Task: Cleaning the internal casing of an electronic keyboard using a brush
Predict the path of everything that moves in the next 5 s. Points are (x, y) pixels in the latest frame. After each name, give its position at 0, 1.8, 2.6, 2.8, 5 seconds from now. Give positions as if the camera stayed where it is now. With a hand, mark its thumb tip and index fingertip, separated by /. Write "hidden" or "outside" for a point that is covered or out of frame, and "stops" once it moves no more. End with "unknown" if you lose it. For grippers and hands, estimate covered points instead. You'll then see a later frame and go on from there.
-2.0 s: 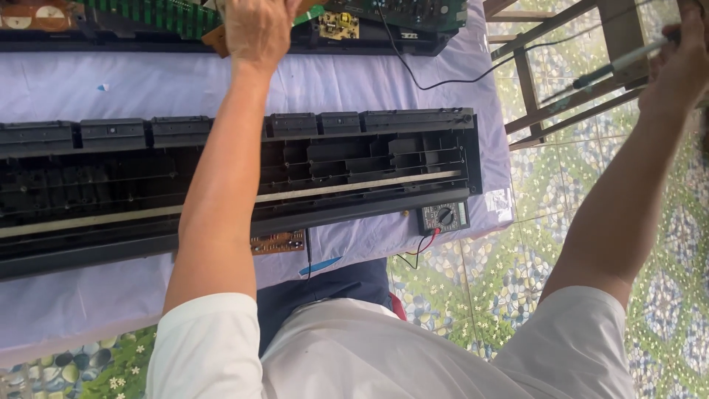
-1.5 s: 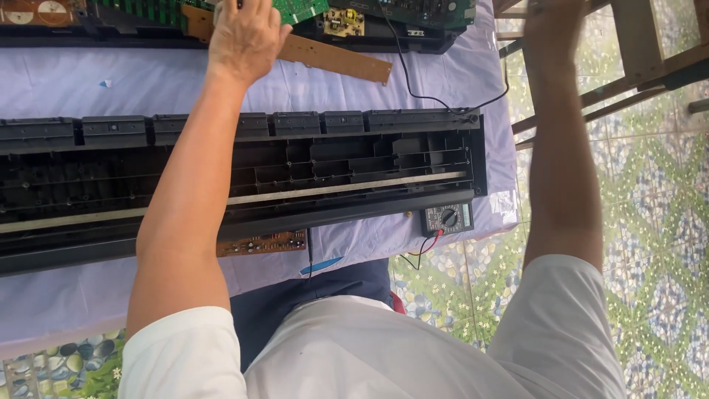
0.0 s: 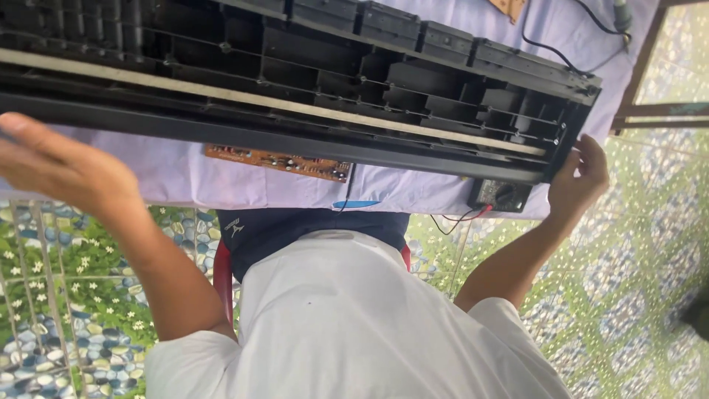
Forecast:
black keyboard casing: (260, 80) (310, 60) (294, 58) (291, 57) (254, 46)
dark-handled paintbrush: hidden (494, 176) (528, 192) (559, 166) hidden
left hand: (19, 127)/outside (102, 129)/(67, 129) unknown
right hand: (579, 156)/(583, 136) (473, 182)/(474, 169) (512, 186)/(517, 182) (592, 189)/(587, 180) outside

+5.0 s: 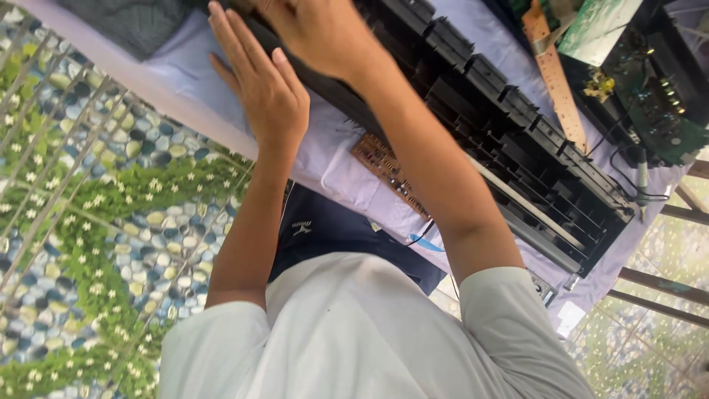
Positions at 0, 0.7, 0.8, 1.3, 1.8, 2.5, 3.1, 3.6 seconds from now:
dark-handled paintbrush: hidden (366, 66) (398, 77) (448, 118) (492, 147) (530, 172) (568, 212) (557, 216)
left hand: (272, 52)/(231, 16) (275, 53)/(234, 15) (274, 53)/(235, 17) (279, 54)/(245, 20) (277, 54)/(248, 21) (269, 52)/(241, 21) (262, 58)/(236, 35) (262, 58)/(237, 35)
right hand: outside/(269, 13) (353, 61)/(361, 70) (377, 64)/(385, 85) (435, 115)/(438, 123) (486, 144)/(482, 149) (512, 168)/(507, 173) (546, 191)/(540, 208) (541, 198)/(539, 206)

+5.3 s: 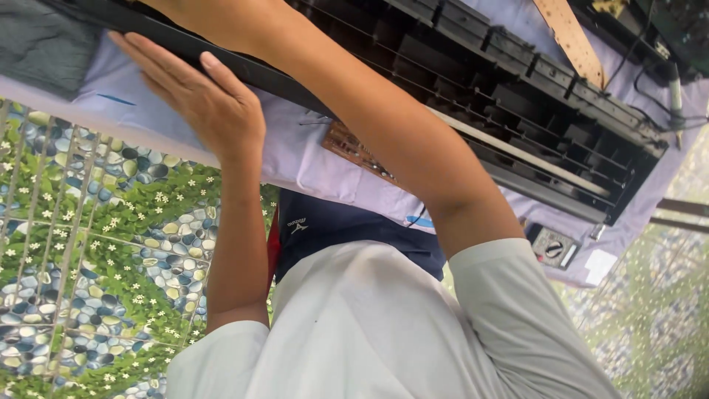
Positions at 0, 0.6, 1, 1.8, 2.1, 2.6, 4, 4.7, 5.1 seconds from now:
black keyboard casing: (382, 72) (370, 62) (384, 67) (391, 71) (391, 73) stops
dark-handled paintbrush: hidden hidden outside (372, 79) (414, 100) (446, 121) (466, 136) (483, 145) (502, 153)
left hand: (197, 56)/(132, 38) (200, 49)/(134, 31) (202, 52)/(135, 33) (203, 56)/(142, 37) (201, 57)/(141, 40) (204, 57)/(146, 39) (201, 61)/(148, 44) (198, 62)/(142, 44) (204, 60)/(150, 42)

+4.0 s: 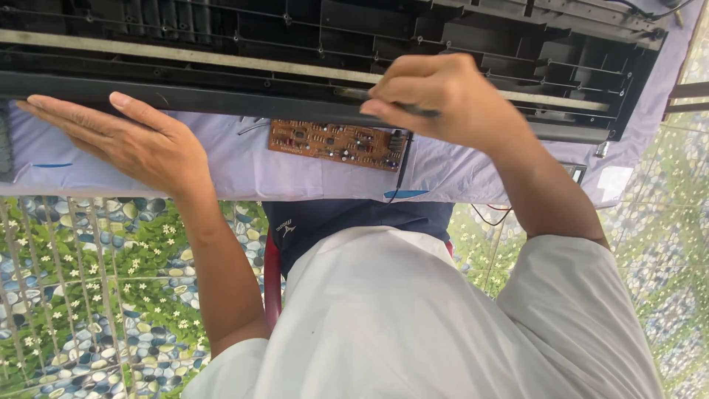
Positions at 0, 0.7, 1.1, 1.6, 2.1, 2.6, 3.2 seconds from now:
dark-handled paintbrush: (393, 102) (415, 106) (440, 109) (468, 107) (504, 109) (500, 117) (549, 114)
left hand: (108, 102)/(40, 106) (105, 105)/(34, 107) (110, 100)/(41, 103) (110, 101)/(44, 105) (112, 101)/(46, 103) (115, 103)/(56, 105) (113, 104)/(59, 105)
right hand: (367, 112)/(380, 109) (376, 117)/(393, 114) (414, 120)/(421, 112) (438, 116)/(446, 112) (466, 122)/(467, 114) (481, 122)/(482, 117) (514, 119)/(519, 115)

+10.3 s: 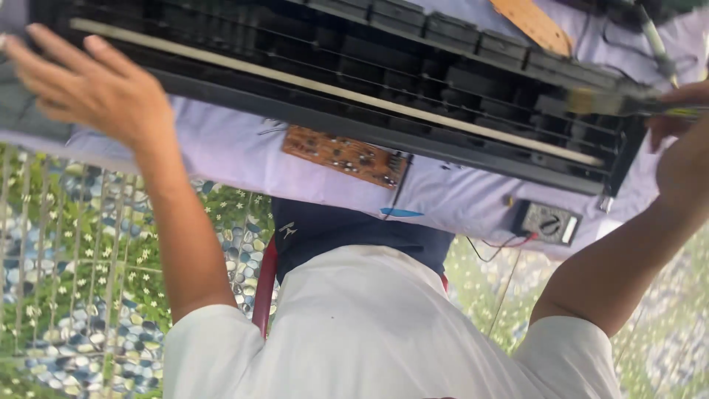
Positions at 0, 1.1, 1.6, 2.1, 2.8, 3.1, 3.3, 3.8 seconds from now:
black keyboard casing: (349, 80) (304, 62) (297, 62) (293, 57) (294, 59) (294, 60) (296, 63) (301, 60)
dark-handled paintbrush: (631, 105) hidden hidden hidden outside outside outside outside
left hand: (83, 44)/(39, 35) (111, 58)/(72, 24) (114, 62)/(73, 28) stops

